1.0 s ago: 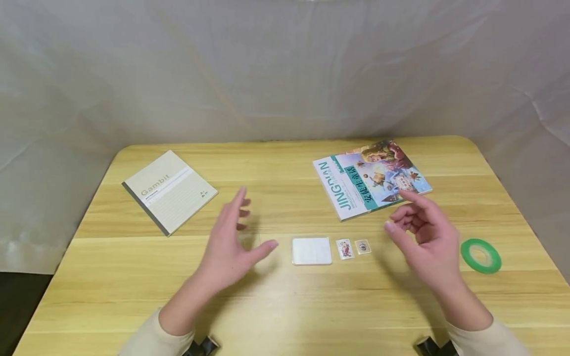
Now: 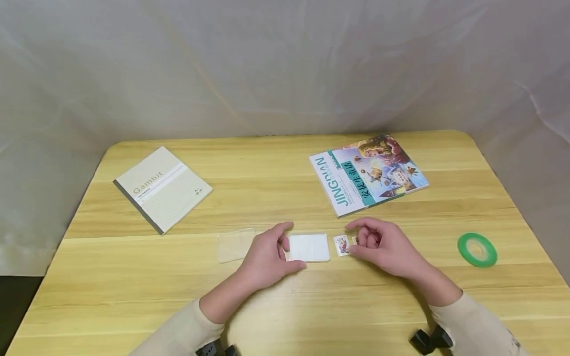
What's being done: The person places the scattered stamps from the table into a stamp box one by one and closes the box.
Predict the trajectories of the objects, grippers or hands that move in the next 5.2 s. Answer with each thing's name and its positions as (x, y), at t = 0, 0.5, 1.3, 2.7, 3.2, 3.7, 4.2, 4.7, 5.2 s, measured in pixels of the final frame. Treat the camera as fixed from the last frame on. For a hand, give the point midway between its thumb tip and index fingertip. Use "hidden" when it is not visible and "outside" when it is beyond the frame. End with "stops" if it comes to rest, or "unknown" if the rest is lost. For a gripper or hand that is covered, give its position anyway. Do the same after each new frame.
white stamp with red picture: (343, 245) (343, 245) (344, 246) (330, 246) (308, 246) (304, 246) stops
right hand: (350, 240) (345, 245) (348, 245) (334, 243) (312, 245) (308, 245) (307, 244) stops

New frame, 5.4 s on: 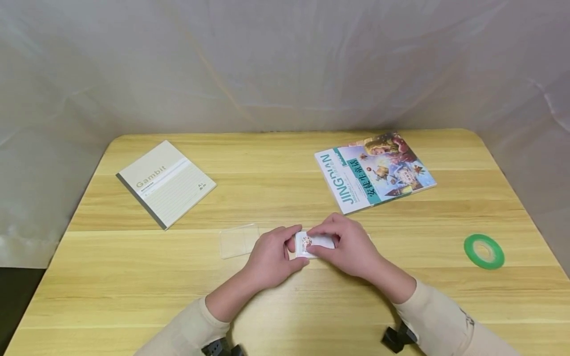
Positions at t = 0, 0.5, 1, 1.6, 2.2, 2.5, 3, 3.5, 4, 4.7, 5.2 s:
small tan stamp with dark emblem: hidden hidden hidden hidden (365, 241) (365, 241) (365, 241) (366, 243) (357, 242) (333, 244) (330, 241)
right hand: (310, 243) (310, 245) (311, 244) (324, 237) (365, 235) (371, 238) (368, 241) (369, 242) (361, 243) (338, 243) (333, 241)

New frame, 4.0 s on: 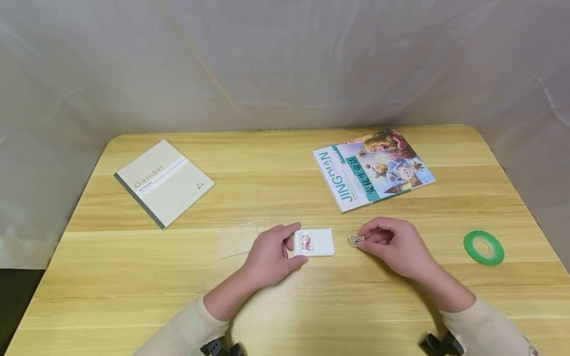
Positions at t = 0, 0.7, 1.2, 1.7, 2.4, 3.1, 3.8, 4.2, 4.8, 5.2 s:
small tan stamp with dark emblem: (356, 240) (332, 242) (329, 239) stops
left hand: (305, 242) (305, 242) (305, 242) (305, 242) (305, 241) (306, 242) (305, 242) (305, 242) (279, 241) (249, 240)
right hand: (360, 240) (337, 241) (332, 239) stops

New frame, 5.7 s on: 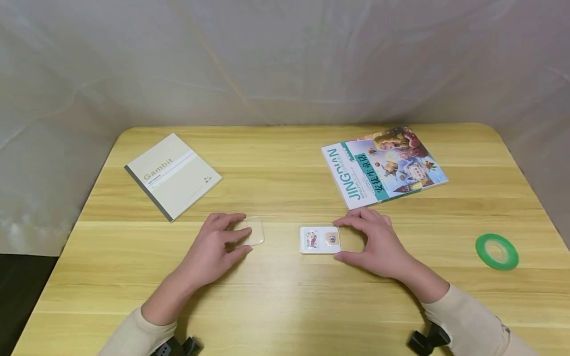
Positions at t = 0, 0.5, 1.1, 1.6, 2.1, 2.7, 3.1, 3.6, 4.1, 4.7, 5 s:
clear plastic box lid: (245, 232) (244, 234) (251, 232) (271, 233) (301, 234) (315, 238) (318, 239) stops
left hand: (253, 240) (251, 241) (255, 234) (277, 237) (307, 240) (321, 243) (325, 243) (327, 242) (327, 242) (318, 243) (312, 243)

